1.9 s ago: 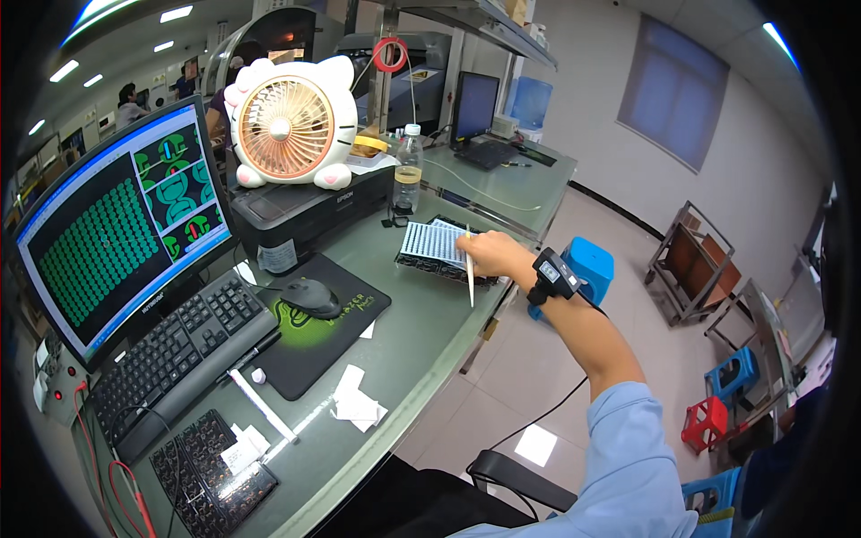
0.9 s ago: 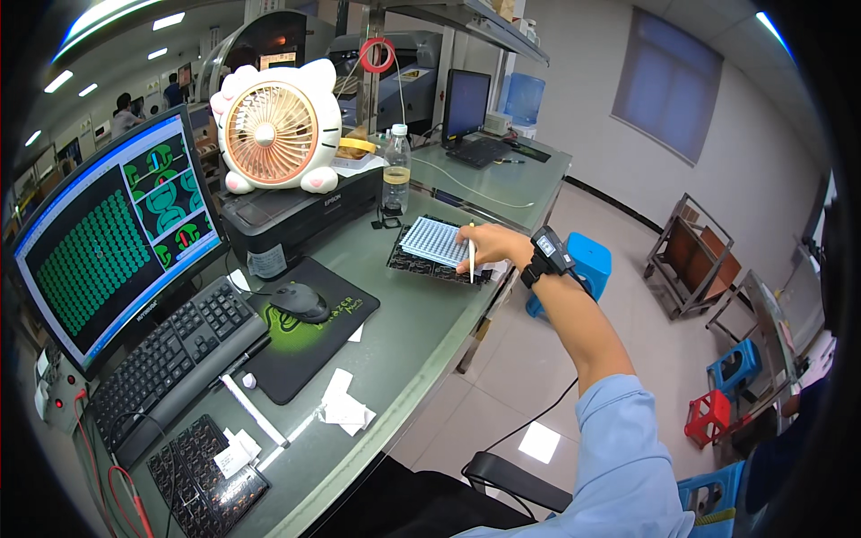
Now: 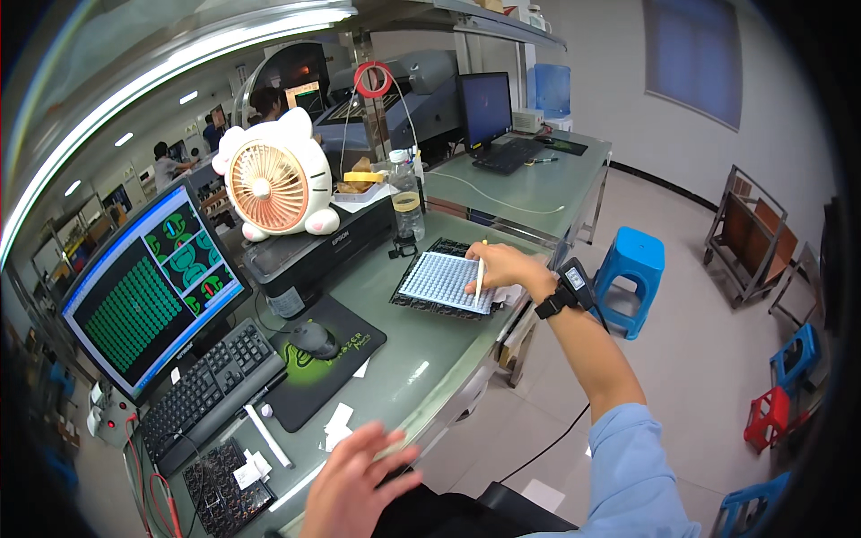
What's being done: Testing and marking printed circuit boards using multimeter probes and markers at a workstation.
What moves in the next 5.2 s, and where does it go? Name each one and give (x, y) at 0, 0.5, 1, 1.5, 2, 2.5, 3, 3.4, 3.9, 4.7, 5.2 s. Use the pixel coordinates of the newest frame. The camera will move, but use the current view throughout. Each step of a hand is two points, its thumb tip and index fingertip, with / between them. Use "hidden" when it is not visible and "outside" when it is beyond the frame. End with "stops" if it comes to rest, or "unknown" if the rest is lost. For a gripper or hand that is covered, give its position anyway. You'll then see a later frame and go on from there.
stack of pale blue circuit board panels: (445, 281) (436, 291) (426, 298) (381, 331) (292, 412) (262, 441) (269, 442) (272, 443) (320, 413) (371, 398) (353, 411)
white pen-shaped tool with yellow tip: (480, 274) (478, 284) (477, 286) (471, 327) (411, 404) (336, 491) (357, 454) (355, 464) (397, 447) (447, 415) (433, 444)
left hand: (367, 455)/(387, 428) (423, 308)/(430, 307) (403, 317)/(404, 311) (370, 375)/(372, 348) (290, 475)/(301, 445) (282, 478)/(294, 450) (276, 489)/(286, 456) (284, 477)/(293, 452) (307, 453)/(302, 417) (339, 398)/(328, 370) (289, 406)/(302, 369)
right hand: (471, 292)/(474, 260) (467, 291)/(467, 278) (470, 277)/(477, 276) (419, 323)/(415, 315) (354, 382)/(358, 375) (309, 496)/(293, 458) (312, 451)/(316, 398) (324, 440)/(321, 429) (368, 425)/(362, 415) (406, 402)/(405, 376) (397, 426)/(394, 413)

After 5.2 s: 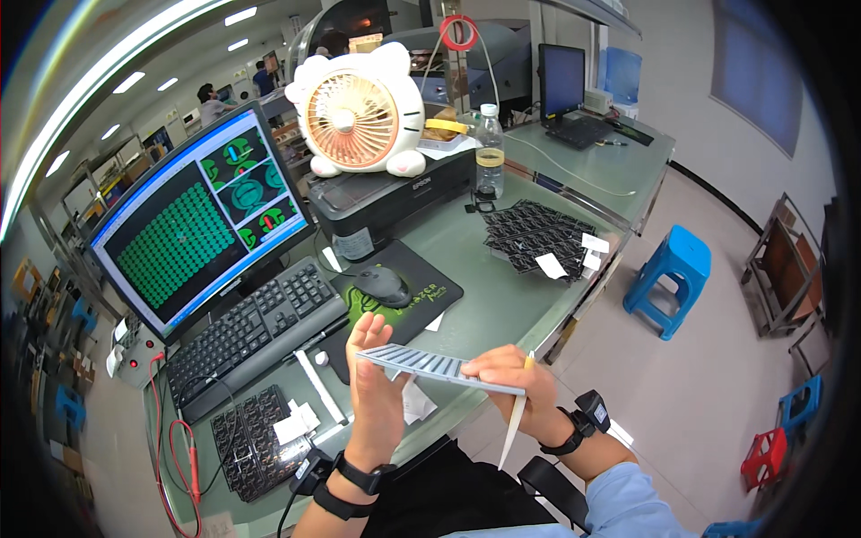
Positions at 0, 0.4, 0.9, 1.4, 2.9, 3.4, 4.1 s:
stack of pale blue circuit board panels: (433, 367) (402, 385) (322, 398) (316, 419) (380, 440) (392, 437) (383, 419)
white pen-shaped tool with yellow tip: (517, 410) (491, 426) (431, 423) (419, 437) (467, 396) (473, 392) (487, 423)
left hand: (362, 358)/(370, 316) (334, 353)/(357, 323) (300, 362)/(341, 371) (252, 380)/(293, 360) (329, 437)/(279, 402) (337, 451)/(367, 426) (354, 466)/(352, 422)
right hand: (478, 387)/(482, 373) (444, 409)/(449, 393) (385, 424)/(373, 393) (376, 422)/(354, 404) (418, 420)/(417, 406) (441, 403)/(429, 394) (431, 404)/(433, 400)

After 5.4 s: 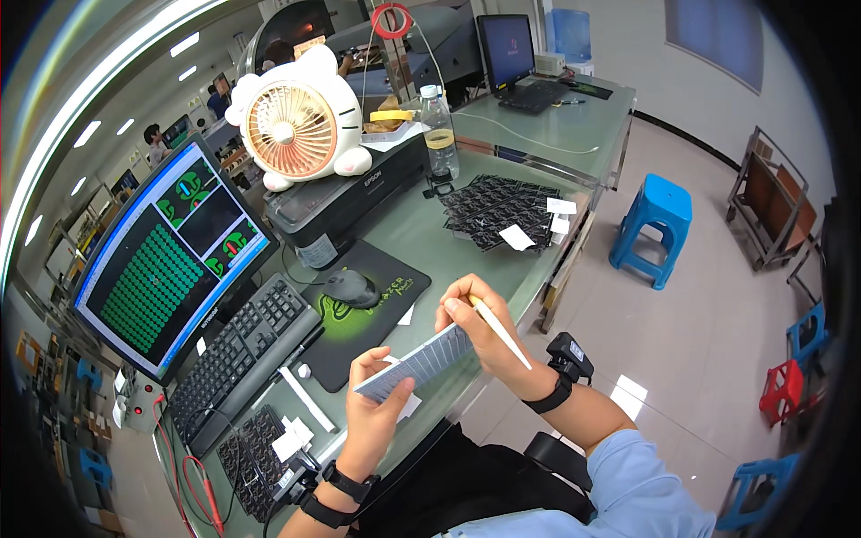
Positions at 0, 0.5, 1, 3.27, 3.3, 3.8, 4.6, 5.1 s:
stack of pale blue circuit board panels: (417, 363) (418, 372) (309, 409) hidden hidden (824, 231) hidden hidden
white pen-shaped tool with yellow tip: (499, 331) (506, 336) (549, 396) (777, 401) (780, 398) hidden hidden hidden
left hand: (413, 379)/(388, 351) (413, 389)/(414, 369) (289, 444)/(284, 423) (706, 178)/(693, 171) (705, 176)/(694, 168) (819, 220)/(817, 222) unknown
right hand: (448, 301)/(444, 304) (454, 311)/(448, 308) (525, 381)/(531, 381) (780, 384)/(769, 397) (782, 383)/(771, 394) unknown

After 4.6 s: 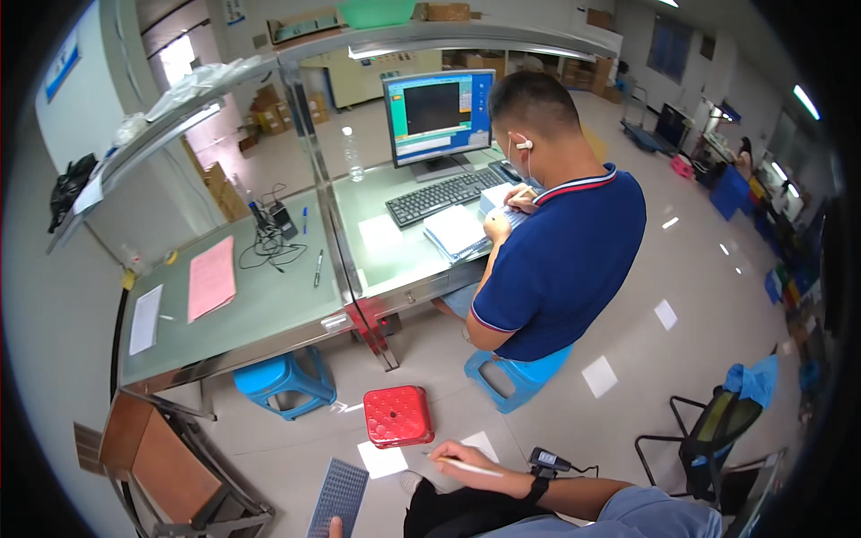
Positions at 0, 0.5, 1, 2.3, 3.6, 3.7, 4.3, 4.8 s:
stack of pale blue circuit board panels: (338, 500) (330, 406) (355, 357) (389, 323) stops
white pen-shaped tool with yellow tip: (464, 465) (418, 434) (400, 364) (424, 334) (431, 332) (431, 333) (425, 335) (424, 339)
left hand: (335, 521)/(331, 513) (322, 423)/(321, 417) (348, 370)/(348, 363) (382, 332)/(378, 332) (384, 332)/(383, 324) stops
right hand: (438, 463)/(431, 458) (399, 431)/(394, 416) (390, 371)/(387, 353) (413, 338)/(416, 321) (421, 337)/(422, 319) (419, 338)/(421, 320) (412, 341)/(413, 321) (408, 343)/(413, 325)

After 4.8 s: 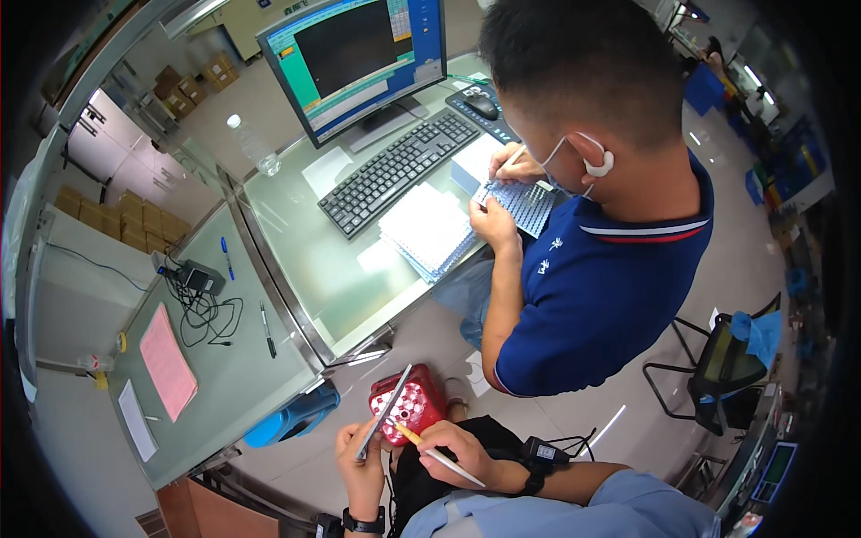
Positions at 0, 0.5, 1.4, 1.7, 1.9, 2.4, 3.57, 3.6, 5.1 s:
stack of pale blue circuit board panels: (385, 413) (368, 437) (572, 449) (641, 417) (665, 370) (723, 414) (713, 351) (711, 346) (670, 192)
white pen-shaped tool with yellow tip: (440, 455) (483, 474) (655, 494) (702, 449) (707, 425) (706, 494) hidden hidden hidden
left hand: (381, 434)/(377, 421) (361, 458)/(360, 448) (556, 465)/(563, 454) (638, 421)/(641, 414) (658, 380)/(659, 373) (721, 412)/(722, 409) (709, 362)/(707, 355) (707, 357)/(705, 351) (675, 203)/(669, 194)
right hand: (421, 459)/(421, 444) (462, 471)/(455, 454) (650, 476)/(642, 466) (702, 425)/(697, 418) (710, 410)/(705, 408) (714, 481)/(709, 482) (789, 406)/(786, 402) (789, 399)/(787, 396) (736, 143)/(732, 145)

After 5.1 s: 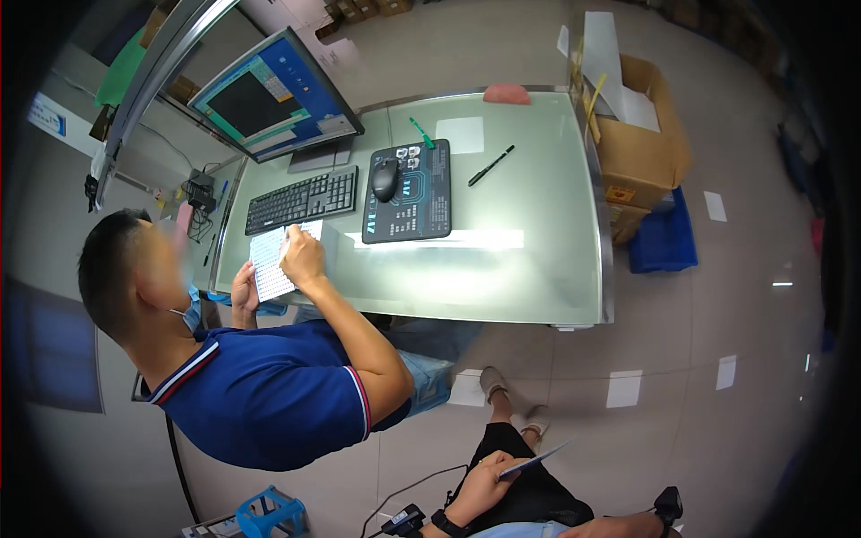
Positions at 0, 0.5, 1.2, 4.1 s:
stack of pale blue circuit board panels: (535, 460) (499, 437) (486, 433) (413, 247)
left hand: (518, 475)/(529, 460) (500, 464)/(508, 445) (492, 462)/(498, 443) (474, 504)/(474, 488)
right hand: outside outside outside/(518, 537) (753, 452)/(743, 439)

